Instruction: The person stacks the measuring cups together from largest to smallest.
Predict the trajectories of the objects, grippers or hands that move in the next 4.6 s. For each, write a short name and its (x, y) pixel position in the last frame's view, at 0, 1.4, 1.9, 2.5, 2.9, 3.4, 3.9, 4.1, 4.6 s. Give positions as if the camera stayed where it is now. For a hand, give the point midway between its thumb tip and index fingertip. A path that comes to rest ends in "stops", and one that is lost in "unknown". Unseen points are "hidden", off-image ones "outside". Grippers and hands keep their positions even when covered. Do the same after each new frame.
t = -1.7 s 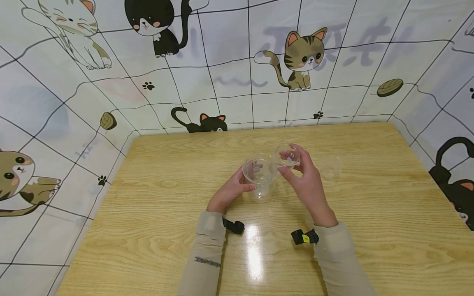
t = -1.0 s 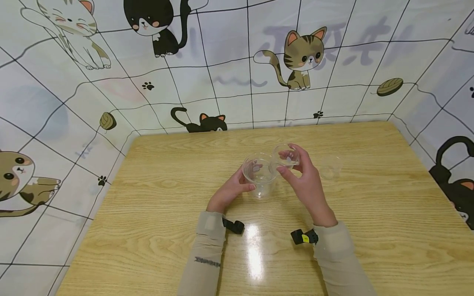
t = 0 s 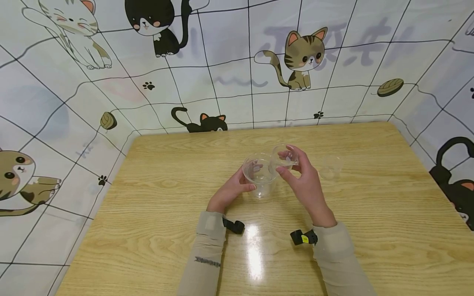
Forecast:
medium clear plastic measuring cup: (285, 160) (282, 161) (280, 161) (278, 160) (277, 160) (276, 160) (274, 160) stops

